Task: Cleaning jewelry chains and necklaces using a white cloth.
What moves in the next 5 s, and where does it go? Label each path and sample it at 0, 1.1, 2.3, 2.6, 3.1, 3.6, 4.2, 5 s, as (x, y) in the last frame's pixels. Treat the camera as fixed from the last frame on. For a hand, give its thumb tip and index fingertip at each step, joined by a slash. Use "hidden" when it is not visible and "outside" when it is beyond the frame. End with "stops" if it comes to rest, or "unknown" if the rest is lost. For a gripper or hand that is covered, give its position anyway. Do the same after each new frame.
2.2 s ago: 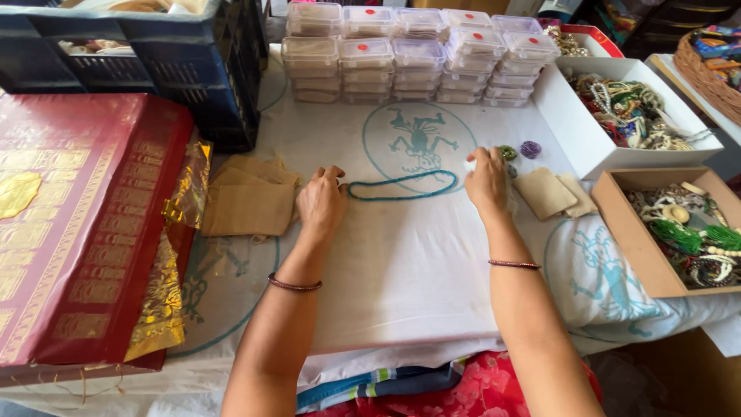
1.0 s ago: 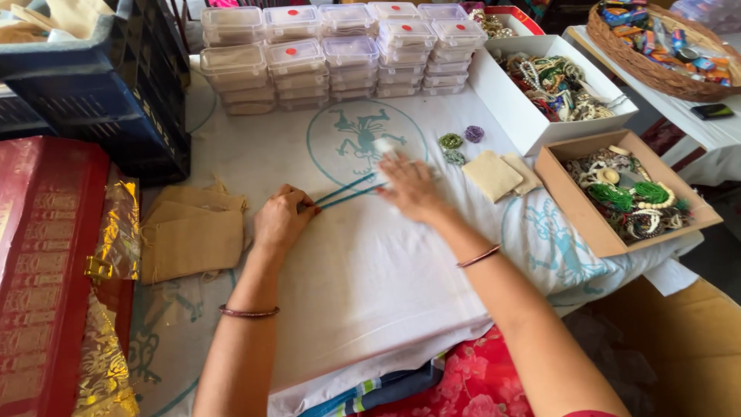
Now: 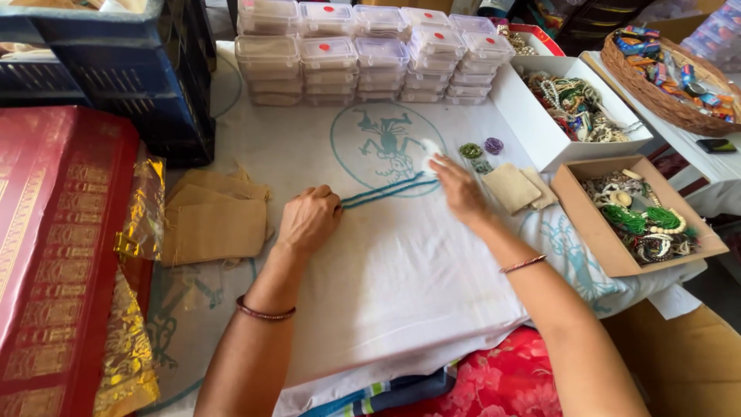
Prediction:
blue bead necklace: (386, 190) (410, 183) (388, 204) (378, 199) (365, 204) (345, 189) (353, 184) (358, 194)
white cleaning cloth: (433, 156) (361, 177) (517, 219) stops
left hand: (339, 207)/(334, 208) (345, 211)/(340, 208) (346, 190)/(339, 188) (360, 196)/(358, 195) (351, 195)/(353, 192) (342, 180)/(351, 179) (347, 172)/(363, 182) (356, 190)/(362, 195)
right hand: (437, 180)/(430, 166) (364, 226)/(360, 192) (367, 204)/(363, 194) (376, 178)/(378, 174) (361, 200)/(368, 194) (353, 209)/(358, 208) (364, 197)/(362, 193) (367, 188)/(365, 190)

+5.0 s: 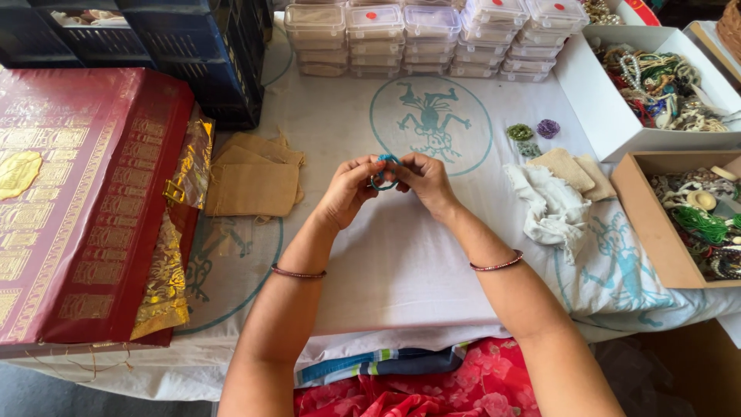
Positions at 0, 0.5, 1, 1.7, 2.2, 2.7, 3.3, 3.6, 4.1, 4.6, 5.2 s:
blue bead necklace: (384, 170) (383, 158) (393, 175) (393, 174) (400, 169) (395, 172) (521, 92) (492, 112) stops
left hand: (382, 165)/(388, 171) (382, 168)/(385, 155) (387, 176)/(391, 176) (387, 185)/(386, 186) (401, 184)/(403, 181) (401, 183)/(394, 172) (414, 192)/(404, 171) (412, 194)/(404, 177) (412, 198)/(409, 182) (413, 196)/(409, 184) (412, 200)/(409, 189)
right hand: (395, 165)/(393, 167) (395, 181)/(392, 176) (402, 173)/(400, 168) (401, 169)/(390, 162) (407, 166)/(394, 160) (404, 164)/(395, 157) (515, 99)/(515, 90) (496, 104)/(508, 80) (717, 149)/(740, 140) (673, 187)/(681, 176) (706, 174)/(712, 168)

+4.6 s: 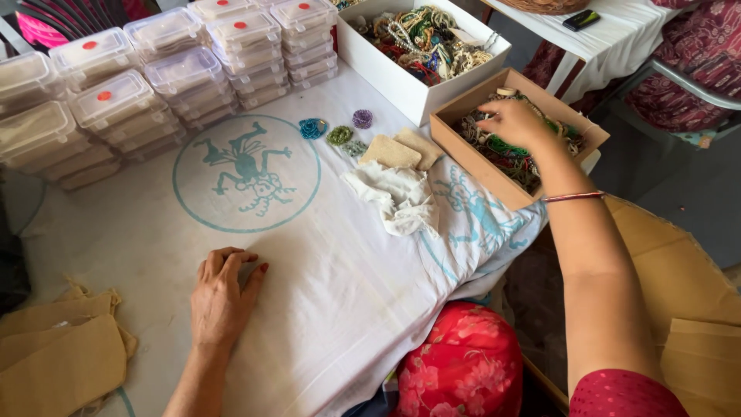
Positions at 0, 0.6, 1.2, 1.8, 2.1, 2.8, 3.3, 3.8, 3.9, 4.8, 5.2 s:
white cleaning cloth: (394, 197) (394, 197) (394, 197) (394, 197) (394, 197) (394, 197) (394, 197) (386, 200) (392, 196) (295, 209) (274, 238)
grey bead necklace: hidden hidden hidden (494, 31) (336, 110) (263, 247) (234, 268) (255, 257) (252, 259) (250, 261) (223, 267)
small pale pink bead strand: hidden hidden hidden (460, 114) (296, 245) (346, 182) (391, 126) hidden hidden hidden hidden
left hand: (263, 269)/(252, 258) (266, 272)/(257, 261) (268, 270)/(256, 262) (262, 279)/(250, 270) (201, 275)/(192, 253) (234, 268)/(231, 261) (196, 293)/(195, 281) (205, 262)/(197, 262) (200, 264)/(192, 263) (191, 268)/(189, 250) (170, 273)/(175, 268)
right hand: (481, 126)/(482, 113) (498, 102)/(499, 94) (522, 81)/(523, 83) outside outside (246, 325)/(245, 325) (391, 135)/(381, 130) (395, 204)/(386, 185) (390, 197)/(373, 179) (319, 216)/(294, 213) (299, 244)/(271, 244)

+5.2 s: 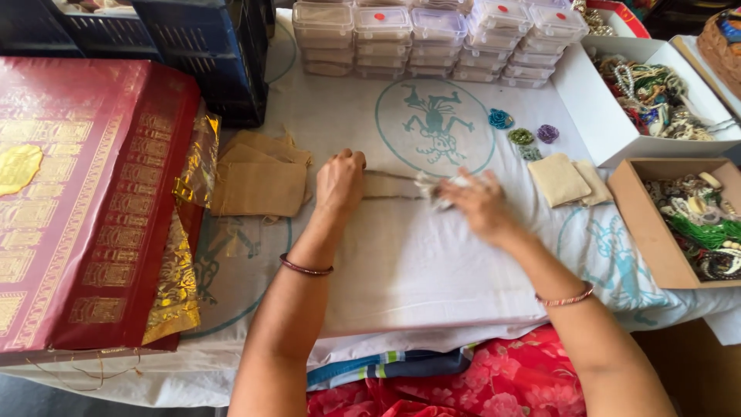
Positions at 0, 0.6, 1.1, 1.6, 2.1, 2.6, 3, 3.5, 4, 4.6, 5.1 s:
white cleaning cloth: (435, 189) (394, 186) (375, 161) (421, 132) (448, 142) (411, 146) (417, 120) (441, 140) (383, 166) (371, 165) (446, 141)
grey bead necklace: (391, 186) (380, 183) (440, 165) (409, 176) (419, 173) (401, 176) (406, 178) (418, 173) (436, 166) (439, 165) (420, 174)
left hand: (357, 168)/(361, 167) (356, 169)/(360, 165) (373, 184)/(370, 177) (380, 189)/(373, 186) stops
right hand: (456, 204)/(436, 191) (429, 205)/(411, 195) (412, 177)/(392, 162) (447, 150)/(439, 147) (474, 157)/(457, 157) (429, 165)/(416, 159) (440, 144)/(429, 136) (466, 160)/(446, 153) (417, 171)/(397, 175) (405, 185)/(386, 180) (468, 153)/(453, 148)

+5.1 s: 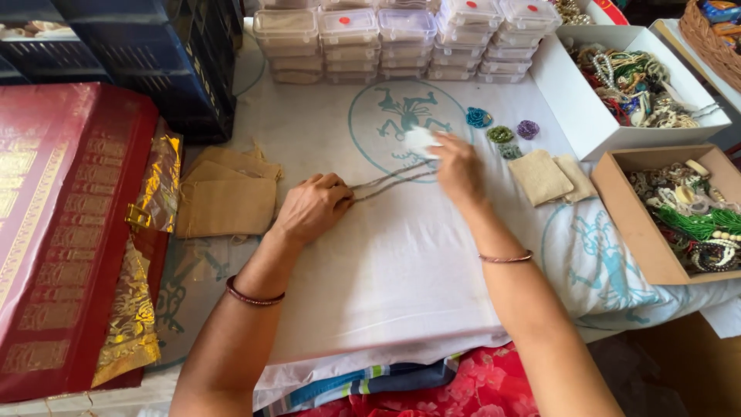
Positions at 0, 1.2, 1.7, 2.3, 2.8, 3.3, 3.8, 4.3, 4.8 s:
white cleaning cloth: (420, 142) (418, 140) (360, 177) (381, 152) (471, 138) (508, 150) (522, 153) (371, 169) (403, 153)
grey bead necklace: (394, 180) (392, 180) (424, 165) (380, 186) (397, 180) (371, 164) (389, 181) (418, 169) (375, 186)
left hand: (349, 200)/(347, 196) (351, 202)/(344, 199) (349, 203)/(349, 198) (352, 201)/(350, 198) (351, 199)/(347, 196) (331, 168)/(329, 163) (336, 186)/(333, 181) (332, 188)/(333, 182) (347, 197)/(346, 193)
right hand: (445, 153)/(429, 148) (439, 159)/(425, 152) (364, 211)/(360, 176) (380, 172)/(391, 144) (430, 150)/(447, 132) (412, 179)/(410, 162) (468, 141)/(463, 133) (395, 178)/(379, 169) (421, 163)/(414, 164)

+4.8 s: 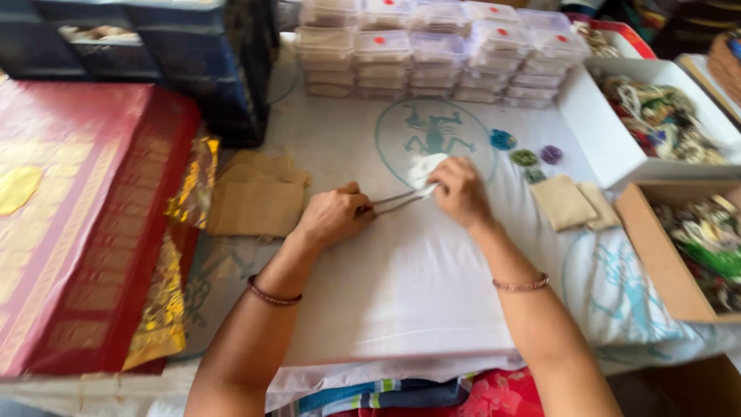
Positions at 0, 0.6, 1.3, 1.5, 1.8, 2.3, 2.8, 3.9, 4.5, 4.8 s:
white cleaning cloth: (426, 173) (456, 165) (468, 160) (399, 166) (405, 171) (378, 185) (464, 154) (378, 188) (414, 164) (396, 185)
grey bead necklace: (396, 202) (408, 197) (422, 193) (404, 199) (393, 202) (446, 185) (416, 194) (440, 186) (399, 201) (405, 199)
right hand: (442, 184)/(435, 185) (461, 180)/(456, 172) (470, 176)/(463, 161) (429, 174)/(417, 162) (412, 198)/(418, 183) (392, 195)/(384, 187) (459, 175)/(469, 157) (396, 200)/(379, 191) (436, 170)/(423, 169) (424, 196)/(406, 197)

